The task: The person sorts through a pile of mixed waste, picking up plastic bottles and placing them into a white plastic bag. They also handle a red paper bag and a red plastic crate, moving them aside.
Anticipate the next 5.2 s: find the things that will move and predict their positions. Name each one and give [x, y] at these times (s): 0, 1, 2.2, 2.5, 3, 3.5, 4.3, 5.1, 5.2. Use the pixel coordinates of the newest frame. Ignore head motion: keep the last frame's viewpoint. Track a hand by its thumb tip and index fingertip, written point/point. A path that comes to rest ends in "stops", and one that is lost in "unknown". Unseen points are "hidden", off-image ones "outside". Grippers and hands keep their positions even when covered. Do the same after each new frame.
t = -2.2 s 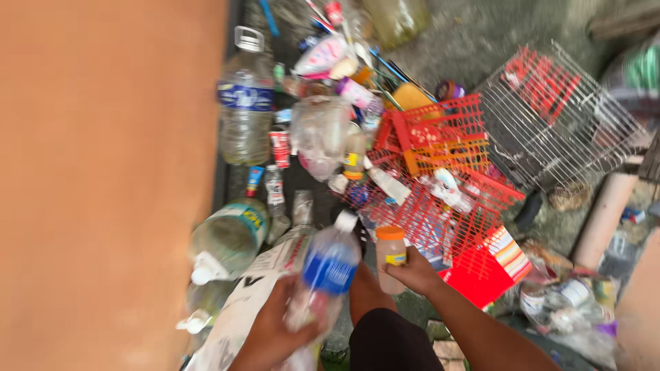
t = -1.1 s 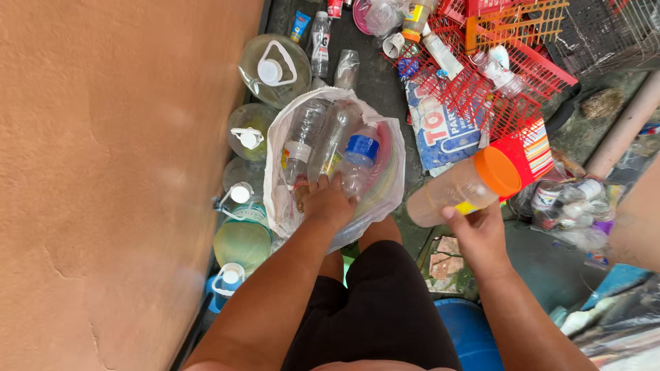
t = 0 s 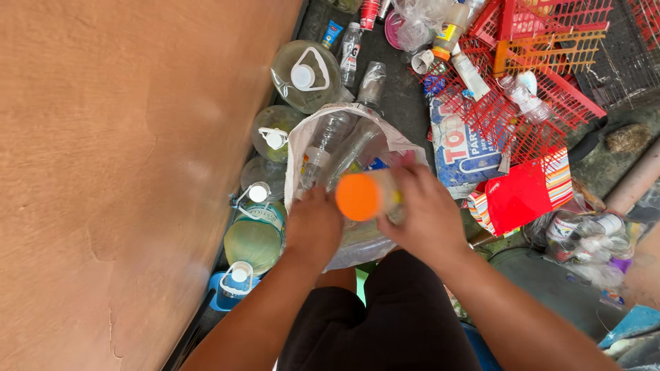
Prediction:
clear jar with orange lid: [371, 195] [293, 137] stops
white and red plastic rice sack: [351, 185] [370, 180] [345, 180] stops
small clear water bottle with pale label: outside outside outside outside outside outside outside [348, 175] [327, 230]
purple bottle with orange cap: outside outside outside outside outside outside outside [507, 124] [502, 146]
left hand: [332, 215]/[328, 202] [284, 179]/[272, 178] [471, 28]/outside [457, 4]/outside [452, 8]/[436, 3] [463, 0]/outside [453, 5]/outside [305, 199]/[264, 167] [300, 224]/[262, 192]
right hand: [383, 219]/[398, 173] [322, 190]/[338, 148] [472, 56]/[482, 42] [465, 30]/[470, 33] outside outside outside [516, 166]/[547, 157] [511, 188]/[544, 177]

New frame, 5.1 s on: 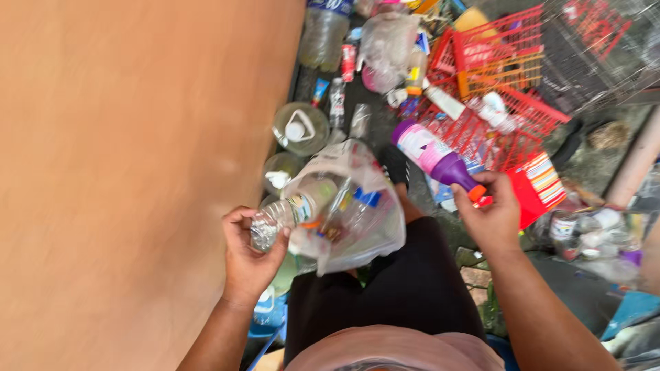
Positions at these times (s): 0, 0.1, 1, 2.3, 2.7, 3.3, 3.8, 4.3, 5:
white and red plastic rice sack: [345, 206] [345, 206] [345, 206] [325, 226] [317, 215] [323, 212] [332, 217] [342, 213] [312, 215]
small clear water bottle with pale label: [289, 213] [274, 253] [287, 172] hidden hidden hidden hidden hidden hidden
purple bottle with orange cap: [435, 159] [430, 176] [359, 209] [316, 189] [316, 189] [316, 189] [334, 178] [332, 171] hidden
left hand: [288, 232]/[256, 211] [286, 251]/[256, 229] [323, 185]/[296, 178] [328, 142]/[317, 148] [331, 148]/[318, 150] [343, 137]/[329, 135] [314, 205]/[310, 176] [345, 188]/[325, 175] [367, 165]/[356, 151]
right hand: [454, 188]/[477, 178] [450, 206]/[473, 195] [378, 234]/[382, 216] [341, 159]/[333, 152] [342, 150]/[335, 144] [349, 150]/[338, 141] [352, 147]/[346, 144] [351, 173]/[376, 168] [374, 179]/[369, 177]

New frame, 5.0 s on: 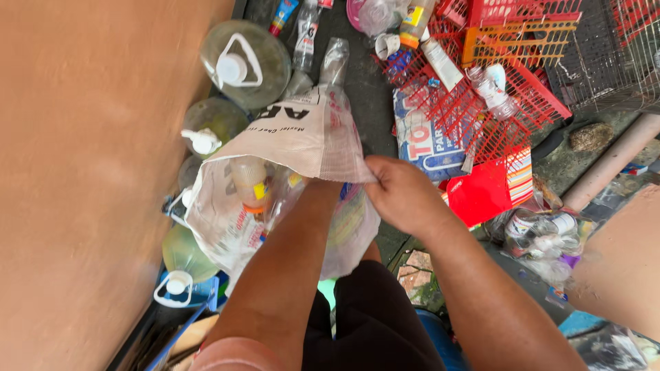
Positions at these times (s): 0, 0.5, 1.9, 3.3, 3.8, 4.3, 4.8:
white and red plastic rice sack: [284, 185] [277, 177] [299, 175] [350, 147] [350, 147] [350, 147] [330, 221]
clear Gatorade bottle with white label: [492, 93] [492, 93] [492, 93] [502, 117] [493, 156] [515, 269] [336, 300]
left hand: [359, 140]/[345, 118] [368, 130]/[355, 111] [392, 139]/[384, 118] [498, 161]/[510, 128] [511, 169]/[519, 130] [356, 220]/[357, 176] [321, 199]/[325, 174]
right hand: [369, 180]/[362, 173] [356, 200]/[362, 196] [380, 176]/[393, 175] [492, 149]/[518, 132] [477, 176]/[468, 179] [487, 317]/[506, 292] [333, 322]/[371, 295]

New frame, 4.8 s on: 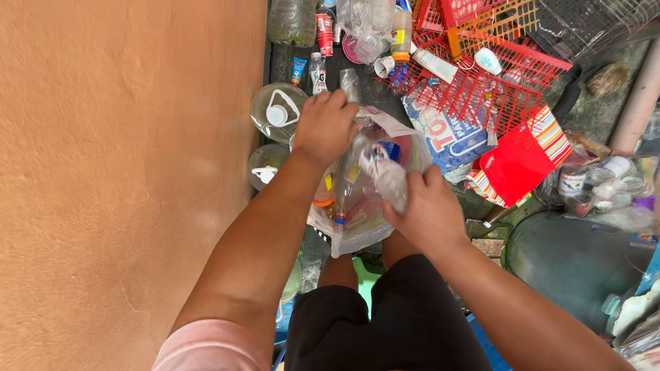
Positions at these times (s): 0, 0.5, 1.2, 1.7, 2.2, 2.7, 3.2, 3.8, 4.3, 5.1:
white and red plastic rice sack: [366, 180] [349, 191] [349, 185] [337, 162] [340, 163] [332, 161] [313, 155] [367, 103] stops
clear Gatorade bottle with white label: [384, 175] [367, 133] hidden hidden hidden hidden hidden hidden hidden hidden
left hand: [356, 129]/[355, 110] [348, 119]/[344, 119] [333, 126]/[334, 124] [315, 122]/[290, 100] [365, 192]/[348, 187] [352, 189]/[341, 177] [371, 182]/[359, 168] [375, 229]/[361, 209] [527, 291]/[575, 234] outside
right hand: [386, 207]/[408, 177] [372, 153]/[380, 143] [353, 142]/[356, 135] [347, 164]/[358, 150] [410, 180]/[409, 185] [407, 176]/[404, 181] [394, 179]/[390, 181] [423, 197]/[447, 180] [531, 289]/[550, 275] outside

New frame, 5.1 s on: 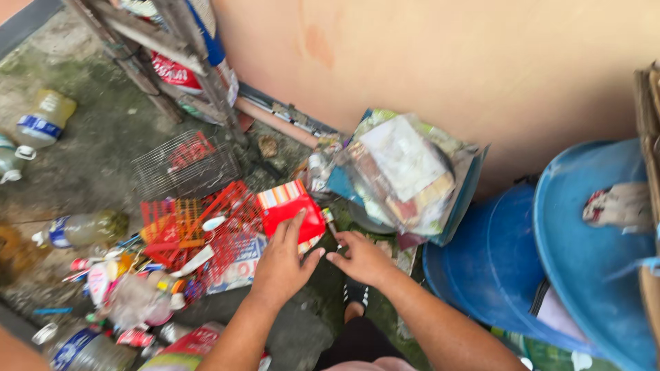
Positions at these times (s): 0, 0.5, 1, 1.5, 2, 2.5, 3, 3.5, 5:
red cardboard cake box with striped flaps: [292, 216] [292, 216] [292, 216] [292, 216] [308, 232] [313, 225] [326, 220] [317, 220] [306, 250]
left hand: [320, 250]/[299, 209] [325, 213]/[301, 175] [280, 197]/[260, 168] [300, 206]/[287, 186] [309, 227]/[296, 212] [291, 222]/[273, 216] [285, 234]/[269, 204] [288, 218]/[291, 216] [293, 263]/[287, 265]
right hand: [329, 257]/[337, 236] [330, 215]/[335, 199] [310, 213]/[320, 203] [333, 239]/[336, 239] [335, 248]/[341, 246] [330, 242]/[339, 240] [353, 231]/[356, 222] [334, 232]/[330, 222] [373, 284]/[376, 279]

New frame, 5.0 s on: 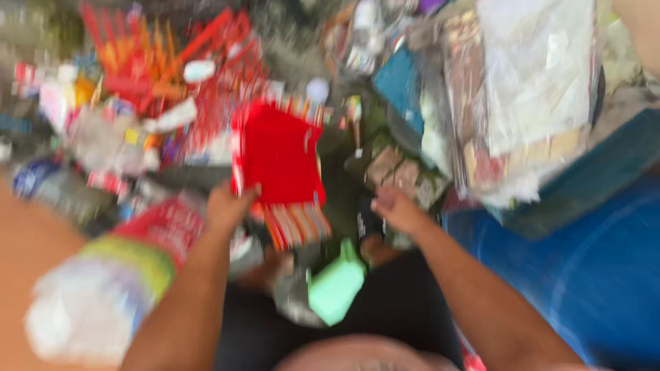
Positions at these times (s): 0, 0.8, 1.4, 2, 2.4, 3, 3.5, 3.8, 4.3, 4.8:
red cardboard cake box with striped flaps: [280, 165] [323, 196] [322, 197] [317, 181] [320, 188] [309, 183] [318, 193] [321, 195] [307, 197] [305, 191]
left hand: [257, 204]/[249, 201] [294, 195]/[291, 186] [318, 221]/[312, 208] [302, 201]/[301, 193] [308, 192]/[291, 194] [296, 195]/[285, 197] [319, 208]/[276, 207] [331, 230]/[301, 205] [340, 214]/[316, 200] [322, 207]/[318, 197]
right hand: [373, 217]/[377, 204] [360, 167]/[367, 156] [358, 136]/[351, 141] [343, 167]/[353, 163] [377, 152]/[367, 154] [326, 173]/[330, 146] [344, 161]/[346, 144] [347, 138]/[345, 133] [329, 152]/[327, 152] [340, 179]/[339, 175]

